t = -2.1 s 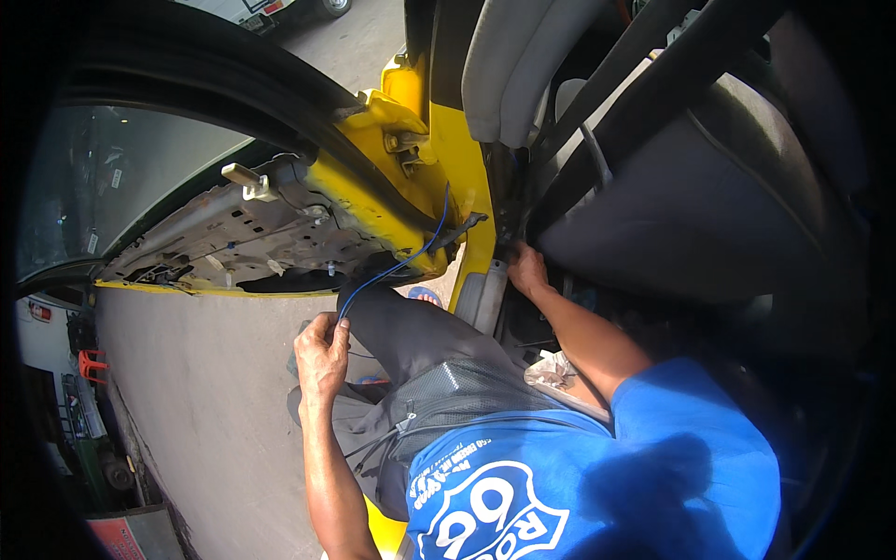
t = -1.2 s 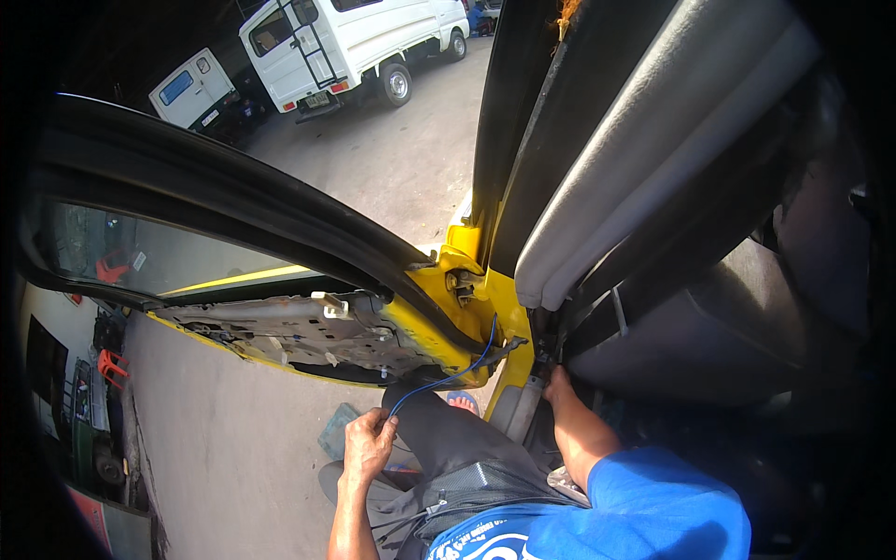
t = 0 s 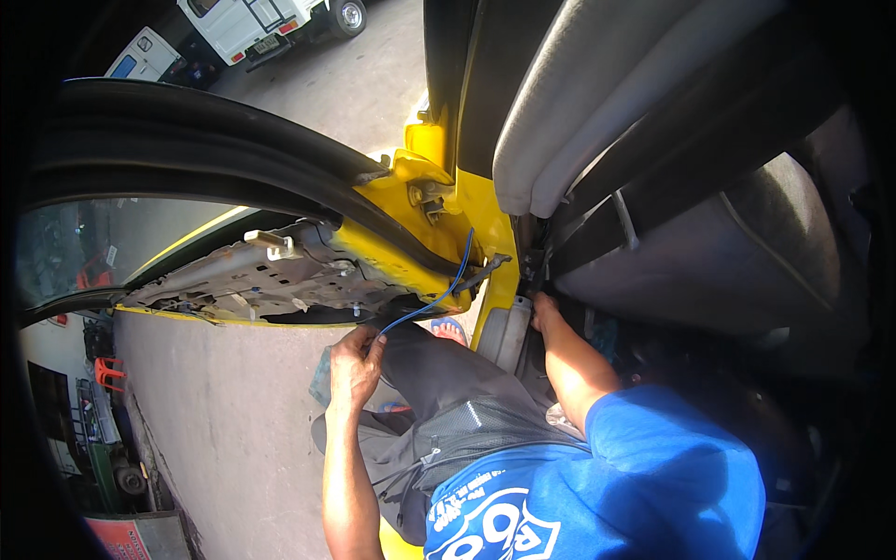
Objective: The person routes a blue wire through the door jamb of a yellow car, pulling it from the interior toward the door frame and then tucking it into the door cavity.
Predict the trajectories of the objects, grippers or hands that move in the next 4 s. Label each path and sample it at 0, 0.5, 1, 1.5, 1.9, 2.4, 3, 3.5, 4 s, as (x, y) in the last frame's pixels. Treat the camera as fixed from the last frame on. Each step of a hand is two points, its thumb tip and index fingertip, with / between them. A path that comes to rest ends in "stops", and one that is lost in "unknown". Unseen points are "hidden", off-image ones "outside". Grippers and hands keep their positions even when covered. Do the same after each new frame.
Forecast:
left hand: (381, 339)/(377, 338) (382, 342)/(378, 341) (390, 337)/(386, 335) (391, 336)/(387, 331) (389, 335)/(385, 331) (392, 334)/(387, 330) (397, 328)/(393, 322) (414, 324)/(412, 318) (426, 332)/(423, 322)
right hand: (527, 290)/(524, 293) (527, 289)/(532, 289) (525, 284)/(528, 281) (518, 286)/(525, 281) (516, 292)/(521, 288) (511, 294)/(517, 289) (527, 289)/(530, 284) (528, 280)/(533, 271) (532, 289)/(535, 275)

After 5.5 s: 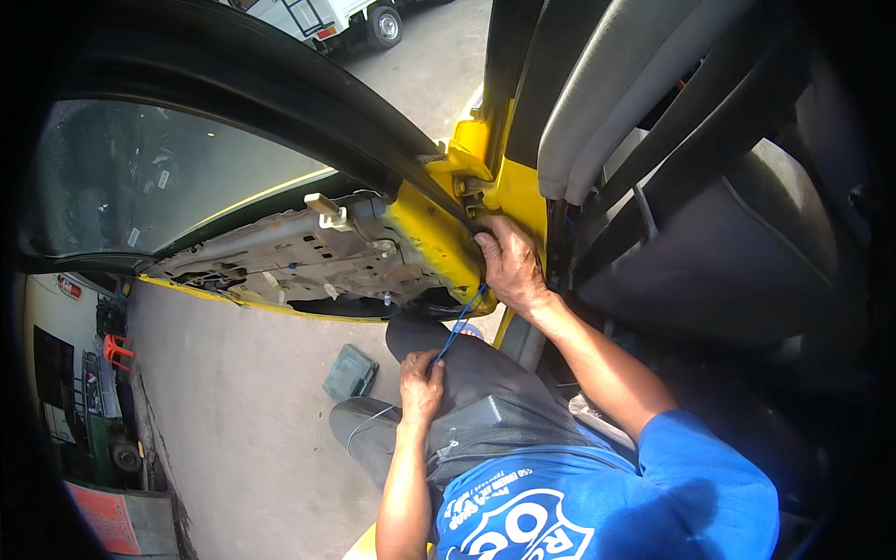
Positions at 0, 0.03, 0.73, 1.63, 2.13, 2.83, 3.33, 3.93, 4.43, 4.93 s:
blue wire: (458, 326) (459, 325) (454, 326) (459, 311) (443, 228) (459, 217) (452, 219) (443, 250) (427, 256) (401, 312)
thin grey wire: (371, 420) (373, 418) (382, 405) (364, 419) hidden hidden (350, 404) (458, 246) (446, 235) (391, 340)
left hand: (441, 363)/(438, 352) (441, 364)/(439, 353) (439, 362)/(437, 352) (444, 354)/(441, 349) (434, 252)/(428, 253) (450, 241)/(446, 237) (440, 239)/(435, 242) (434, 288)/(430, 284) (407, 326)/(405, 319) (389, 392)/(389, 390)
right hand: (479, 235)/(480, 224) (479, 237)/(481, 225) (471, 274)/(468, 240) (498, 275)/(489, 241) (486, 234)/(483, 199) (476, 214)/(478, 209) (477, 273)/(483, 231) (455, 306)/(441, 265) (426, 297)/(420, 275) (434, 294)/(426, 273)

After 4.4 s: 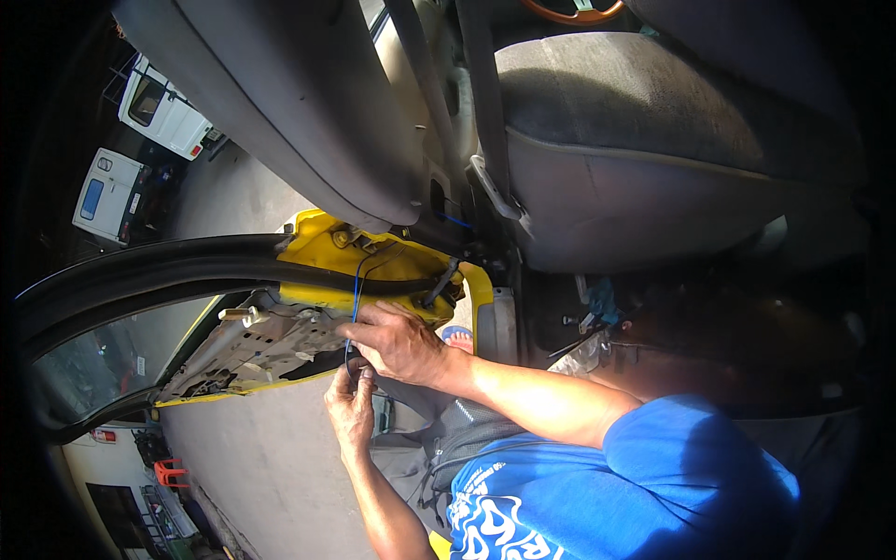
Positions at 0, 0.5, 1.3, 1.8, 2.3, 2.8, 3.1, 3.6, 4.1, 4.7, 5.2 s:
blue wire: (354, 305) (362, 357) (381, 377) (323, 399) (386, 381) (387, 341) (385, 348) (359, 370) (318, 415) (311, 420) (332, 405)
thin grey wire: (363, 280) (364, 385) (388, 377) (326, 396) (317, 425) (358, 423) (392, 343) (361, 373) (320, 416) (302, 428) (329, 417)
left hand: (368, 369)/(366, 363) (390, 426)/(392, 424) (390, 432)/(390, 431) (299, 462)/(300, 464) (309, 496)/(307, 494) (414, 395)/(374, 355) (399, 395)/(392, 387) (335, 457)/(331, 458) (290, 494)/(289, 494) (273, 462)/(276, 460) (283, 452)/(288, 454)
right hand: (362, 344)/(347, 329) (371, 337)/(353, 324) (388, 297)/(372, 292) (381, 289)/(374, 281) (392, 271)/(386, 262) (393, 278)/(390, 270) (381, 303)/(377, 294) (367, 307)/(362, 300) (383, 287)/(377, 281) (388, 273)/(385, 266) (384, 296)/(372, 288)

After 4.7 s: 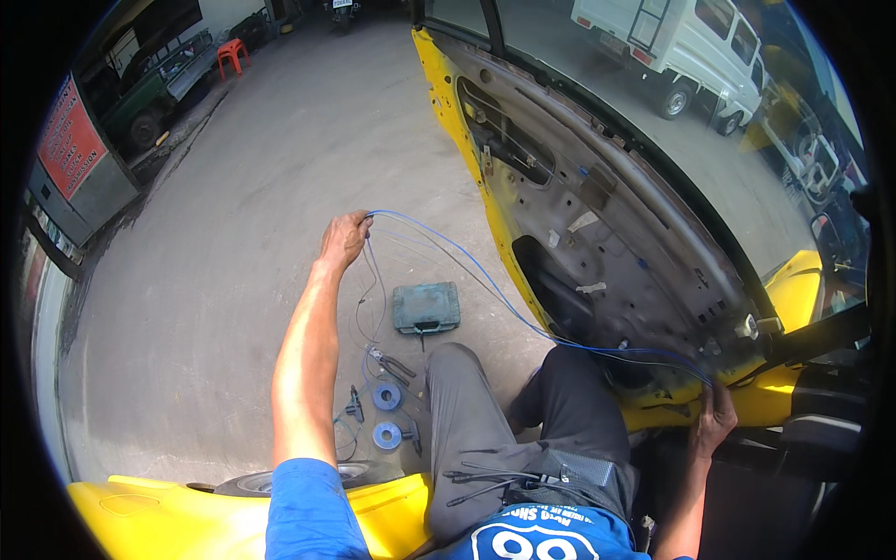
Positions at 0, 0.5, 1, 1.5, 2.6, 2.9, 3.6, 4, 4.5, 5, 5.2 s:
blue wire: (511, 305) (561, 344) (581, 390) (570, 387) (586, 381) (586, 380) (526, 391) (526, 390) (597, 387) stops
thin grey wire: (490, 290) (543, 341) (562, 377) (542, 376) (557, 359) (545, 351) hidden hidden (540, 372) (571, 369) (569, 369)
dark-handled pliers: hidden hidden hidden hidden (634, 417) (507, 389) (479, 396) (473, 395) (460, 398) (464, 402) (452, 405)
left hand: (368, 220)/(367, 220) (408, 245)/(401, 248) (396, 336)/(392, 345) (365, 392)/(362, 399) (428, 374)/(430, 376) (406, 374)/(408, 376) (443, 380)/(446, 374) (454, 389)/(455, 388) (443, 391)/(445, 396) (434, 387)/(430, 382) (432, 385)/(430, 380)
right hand: (709, 386)/(711, 380) (699, 391)/(705, 380) (637, 476)/(635, 462) (598, 498)/(592, 489) (626, 436)/(626, 445) (497, 385)/(494, 392) (495, 424)/(475, 409) (482, 417)/(474, 406) (464, 416)/(463, 403) (461, 417)/(472, 409) (460, 424)/(463, 417)

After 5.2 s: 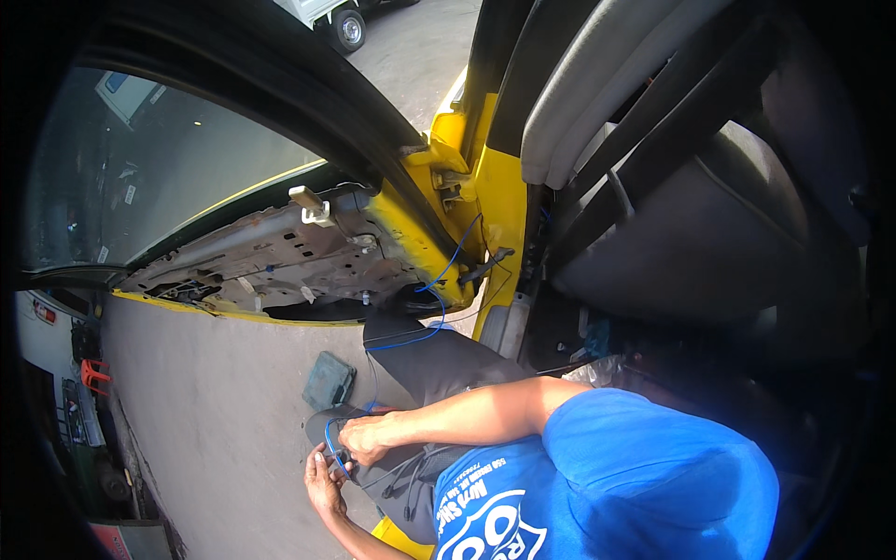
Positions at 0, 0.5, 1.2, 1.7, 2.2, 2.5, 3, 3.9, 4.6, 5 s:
blue wire: (395, 344) (393, 345) (402, 335) (394, 330) (379, 330) (386, 328) (426, 322) stops
thin grey wire: (399, 333) (397, 332) (363, 373) (353, 392) (348, 404) (351, 399) (336, 400) (348, 399) (350, 400) (353, 393)
dark-handled pliers: (343, 451) (343, 462) (346, 448) (343, 438) (344, 440) (345, 434) (346, 427) (345, 444) (349, 445) (352, 448)
left hand: (320, 452)/(324, 448) (328, 455)/(328, 456) (335, 460)/(336, 451) (332, 451)/(337, 449) (319, 452)/(329, 448) (331, 449)/(335, 447) (324, 454)/(336, 451) (336, 451)/(343, 450) (346, 451)/(354, 454) (346, 455)/(352, 460)
right hand: (361, 456)/(363, 448) (368, 465)/(361, 461) (357, 454)/(354, 447) (352, 450)/(348, 443) (346, 456)/(346, 453) (345, 451)/(356, 447) (344, 437)/(354, 442) (358, 440)/(348, 437) (363, 446)/(361, 443) (365, 463)/(374, 446)

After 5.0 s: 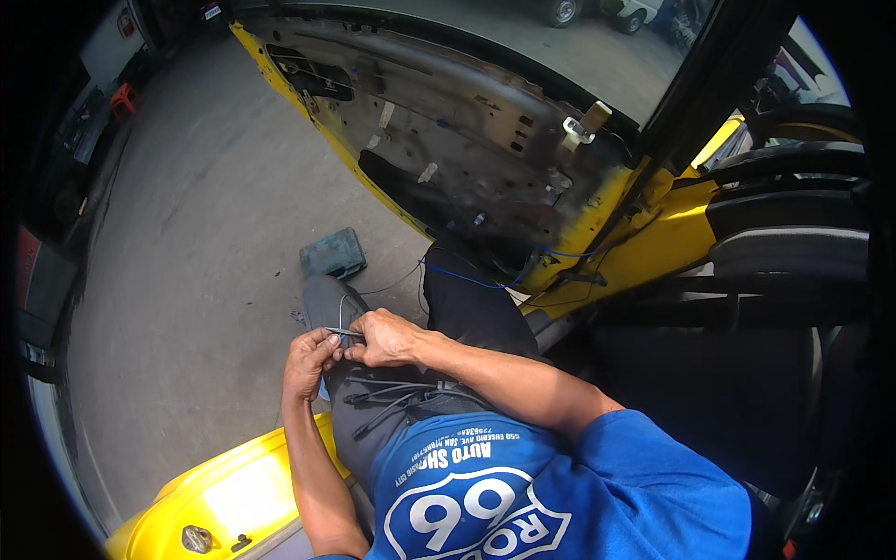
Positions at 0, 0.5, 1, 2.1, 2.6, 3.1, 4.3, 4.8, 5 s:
thin grey wire: (392, 286) (392, 288) (426, 298) (568, 348) (587, 312) (558, 321) (610, 277) (586, 275) (589, 280)
dark-handled pliers: (347, 333) (363, 321) (391, 346) hidden hidden hidden hidden hidden hidden
left hand: (339, 336)/(339, 344) (325, 361)/(326, 361) (395, 321)/(381, 315) (504, 354)/(502, 341) (541, 305)/(543, 296) (529, 318)/(526, 314) (528, 288)/(527, 288) (505, 304)/(506, 305) (513, 302)/(513, 303)
right hand: (351, 356)/(366, 346) (363, 340)/(367, 331) (415, 379)/(400, 367) (555, 375)/(542, 348) (577, 351)/(582, 332) (560, 336)/(563, 318) (626, 261)/(616, 261) (615, 250)/(603, 250) (621, 253)/(608, 251)

